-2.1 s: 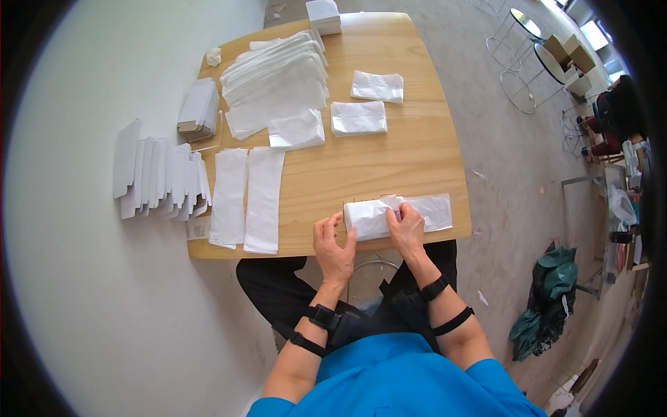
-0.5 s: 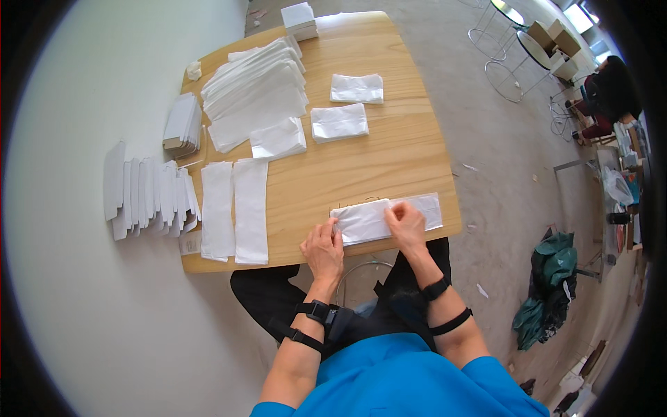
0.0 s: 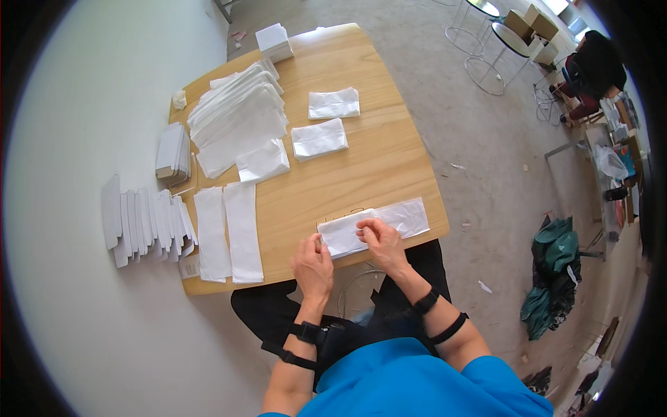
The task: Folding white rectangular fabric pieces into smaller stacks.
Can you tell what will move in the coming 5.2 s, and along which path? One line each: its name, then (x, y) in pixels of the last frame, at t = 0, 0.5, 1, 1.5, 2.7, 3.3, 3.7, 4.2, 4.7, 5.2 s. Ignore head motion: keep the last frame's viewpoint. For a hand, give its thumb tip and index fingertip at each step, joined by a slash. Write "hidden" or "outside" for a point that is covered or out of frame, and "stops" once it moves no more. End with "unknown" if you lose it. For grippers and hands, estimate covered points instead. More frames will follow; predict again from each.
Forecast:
left hand: (326, 246)/(321, 233) (340, 231)/(343, 227) (366, 238)/(367, 218) (372, 239)/(370, 215) (328, 235)/(309, 221) (318, 239)/(303, 234) (328, 240)/(314, 237) (340, 238)/(323, 237) (339, 232)/(330, 236) (334, 239)/(332, 236)
right hand: (365, 227)/(360, 225) (421, 210)/(427, 208) (420, 215)/(426, 216) (416, 213)/(422, 206) (373, 221)/(379, 223) (375, 221)/(384, 218) (372, 223)/(380, 219) (374, 223)/(380, 219) (372, 223)/(378, 219) (365, 238)/(381, 203)

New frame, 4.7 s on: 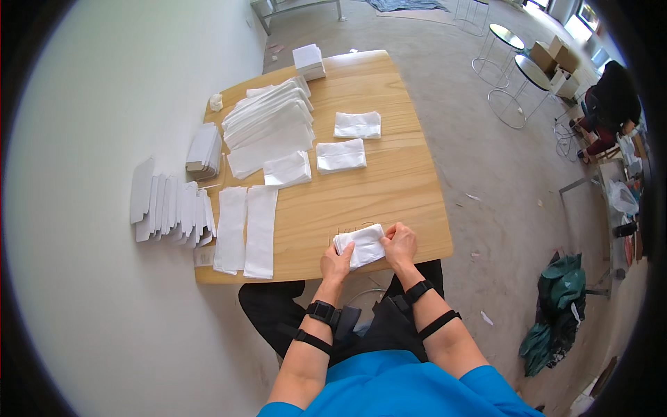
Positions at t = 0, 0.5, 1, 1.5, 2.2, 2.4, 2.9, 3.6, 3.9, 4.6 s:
folded white fabric stack: (361, 246) (358, 245) (354, 243) (356, 242) (357, 241) (357, 244) (357, 243) (366, 287) (362, 282) (367, 345)
left hand: (351, 244)/(342, 247) (344, 249)/(344, 246) (337, 250)/(341, 240) (348, 248)/(348, 234) (350, 250)/(353, 235) (348, 252)/(352, 238) (349, 248)/(353, 234) (328, 280)/(344, 284) (355, 329)/(360, 286) (360, 346)/(379, 332)
right hand: (382, 239)/(389, 236) (374, 251)/(392, 221) (368, 249)/(368, 237) (362, 248)/(357, 234) (367, 247)/(362, 233) (369, 248)/(363, 236) (364, 246)/(359, 227) (388, 282)/(378, 282) (386, 296)/(378, 285) (390, 346)/(388, 339)

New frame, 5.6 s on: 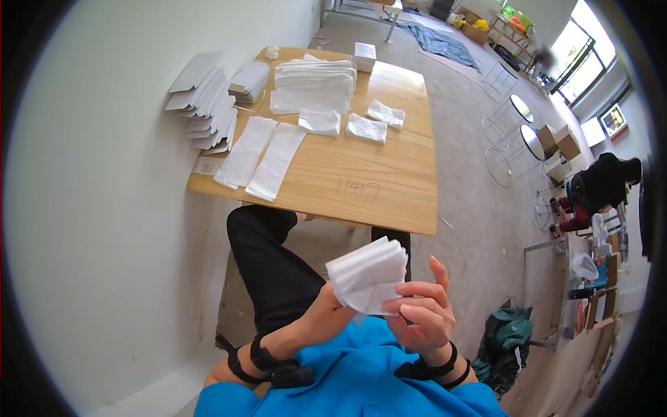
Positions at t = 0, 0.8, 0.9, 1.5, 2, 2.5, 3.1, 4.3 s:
folded white fabric stack: (369, 276) (371, 310) (366, 318) (383, 308) (402, 293) (408, 265) (419, 243) (443, 215)
left hand: (369, 293)/(379, 270) (346, 370)/(400, 383) (364, 380)/(405, 379) (370, 375)/(411, 364) (362, 344)/(410, 343) (373, 342)/(418, 328) (384, 335)/(421, 322) (393, 299)/(426, 289)
right hand: (382, 311)/(396, 308) (390, 333)/(396, 301) (379, 340)/(384, 307) (380, 333)/(386, 315) (379, 321)/(377, 298) (391, 315)/(395, 298) (395, 305)/(402, 288) (427, 254)/(421, 226)

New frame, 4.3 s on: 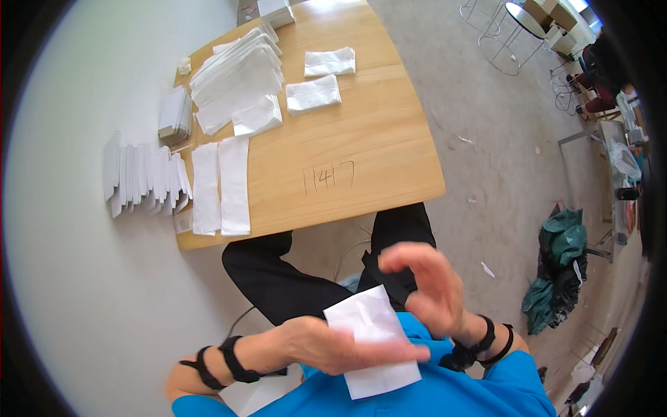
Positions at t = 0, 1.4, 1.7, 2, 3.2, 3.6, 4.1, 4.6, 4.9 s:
folded white fabric stack: (371, 340) (379, 94) (379, 84) (395, 53) (368, 47) stops
stack of long white fabric strips: (233, 186) (233, 186) (233, 186) (233, 186) (233, 186) (241, 183) (269, 200) (328, 205) (331, 205)
left hand: (379, 350)/(413, 343) (349, 99)/(345, 103) (361, 96)/(348, 97) (375, 125)/(362, 107) (245, 237)/(235, 244) (251, 226)/(244, 232) (299, 233)/(304, 229) (265, 221)/(269, 221) (283, 208)/(277, 215)
right hand: (407, 303)/(397, 255) (403, 99)/(398, 100) (401, 83)/(397, 84) (415, 60)/(412, 61) (257, 176)/(261, 166) (264, 200)/(273, 193) (307, 227)/(308, 232) (377, 209)/(376, 210) (382, 198)/(383, 200)

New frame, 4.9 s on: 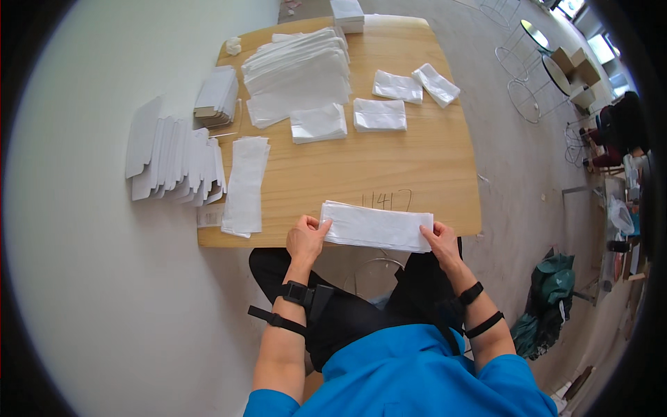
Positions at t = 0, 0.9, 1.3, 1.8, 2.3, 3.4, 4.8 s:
stack of long white fabric strips: (377, 226) (398, 164) (404, 158) stops
long white fabric strip: hidden hidden hidden hidden (395, 197) (383, 209) (382, 205)
left hand: (325, 221)/(316, 226) (336, 168)/(332, 165) (337, 187)/(336, 183) (368, 156)/(358, 160) (351, 202)/(355, 204) (422, 208)/(417, 209) (414, 207)/(415, 212)
right hand: (421, 226)/(419, 228) (444, 157)/(445, 159) (377, 163)/(384, 157) (382, 164)/(384, 162) (432, 190)/(424, 184) (432, 211)/(431, 214) (425, 205)/(434, 199)

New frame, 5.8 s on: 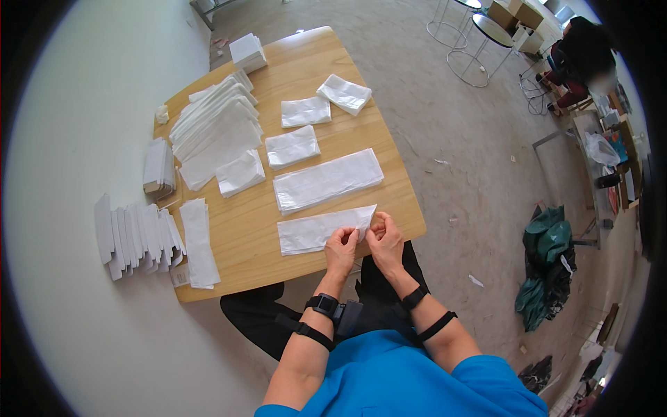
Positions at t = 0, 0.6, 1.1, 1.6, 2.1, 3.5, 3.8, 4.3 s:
long white fabric strip: (325, 229) (327, 229) (328, 229) (328, 229) (326, 230) (351, 223) (353, 220) (376, 223)
long white fabric strip: (323, 232) (323, 232) (323, 232) (323, 232) (323, 232) (323, 232) (332, 233) (307, 241)
left hand: (357, 229)/(356, 231) (354, 228)/(355, 231) (355, 238)/(358, 228) (371, 237)/(366, 229) (355, 227)/(354, 228) (303, 254)/(279, 236) (306, 245)/(286, 231) (284, 252)/(284, 252)
right hand: (371, 227)/(380, 214) (378, 231)/(385, 218) (378, 238)/(380, 230) (380, 239)/(382, 232) (379, 236)/(376, 224) (380, 217)/(376, 216) (386, 214)/(382, 216) (410, 214)/(409, 218)

